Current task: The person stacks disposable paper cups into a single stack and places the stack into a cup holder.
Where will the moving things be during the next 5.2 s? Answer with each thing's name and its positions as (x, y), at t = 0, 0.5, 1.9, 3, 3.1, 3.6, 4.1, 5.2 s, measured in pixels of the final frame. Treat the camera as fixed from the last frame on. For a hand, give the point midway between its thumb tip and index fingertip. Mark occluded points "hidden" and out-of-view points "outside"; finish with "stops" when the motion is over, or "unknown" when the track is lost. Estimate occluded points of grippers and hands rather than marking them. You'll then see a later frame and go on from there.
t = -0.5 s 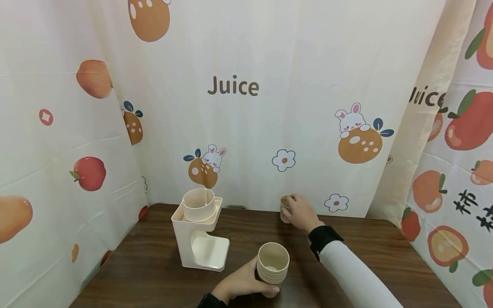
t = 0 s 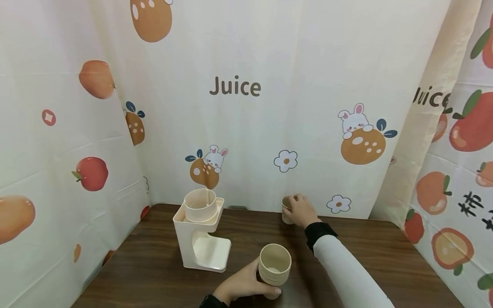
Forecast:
single paper cup: (287, 210) (287, 211) (291, 225) (291, 236) (290, 236) (292, 236) (294, 235) (280, 247)
right hand: (286, 205) (282, 205) (282, 218) (283, 230) (282, 230) (284, 226) (286, 225) (271, 240)

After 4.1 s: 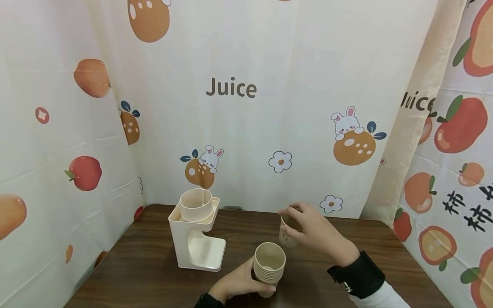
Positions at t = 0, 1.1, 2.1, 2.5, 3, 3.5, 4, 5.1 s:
single paper cup: (289, 232) (276, 243) (269, 252) (268, 256) (268, 258) (267, 258) hidden hidden
left hand: (274, 274) (273, 273) (273, 273) (274, 273) (274, 274) (274, 274) (274, 272) (264, 271)
right hand: (281, 223) (267, 238) (257, 257) (256, 263) (256, 265) (259, 262) (270, 258) (273, 272)

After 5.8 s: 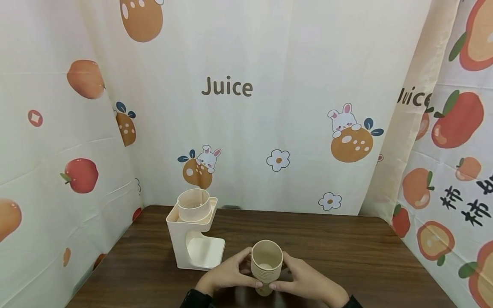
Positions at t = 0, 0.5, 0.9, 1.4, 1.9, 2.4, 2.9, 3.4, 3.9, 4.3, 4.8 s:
stack of paper cups: (266, 267) (264, 257) (263, 249) (260, 240) (251, 231) (239, 222) (221, 208) (202, 190) (191, 174) (187, 177) (191, 187)
left hand: (262, 269) (261, 261) (260, 254) (257, 245) (246, 236) (234, 227) (216, 215) (199, 196) (187, 179) (183, 181) (185, 192)
right hand: (270, 270) (269, 262) (269, 256) (266, 247) (257, 235) (246, 227) (230, 212) (212, 192) (201, 176) (197, 177) (198, 187)

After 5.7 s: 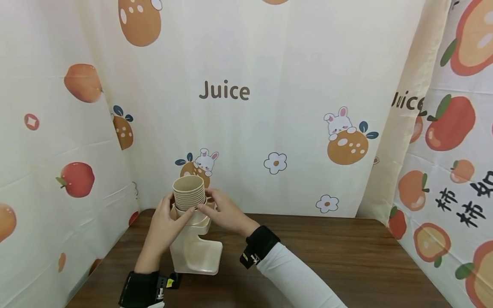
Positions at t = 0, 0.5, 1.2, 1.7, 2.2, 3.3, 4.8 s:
left hand: (183, 200) (182, 201) (181, 193) (182, 197) (183, 201) (178, 203) (255, 235)
right hand: (197, 199) (198, 199) (195, 192) (195, 195) (196, 198) (202, 205) (275, 233)

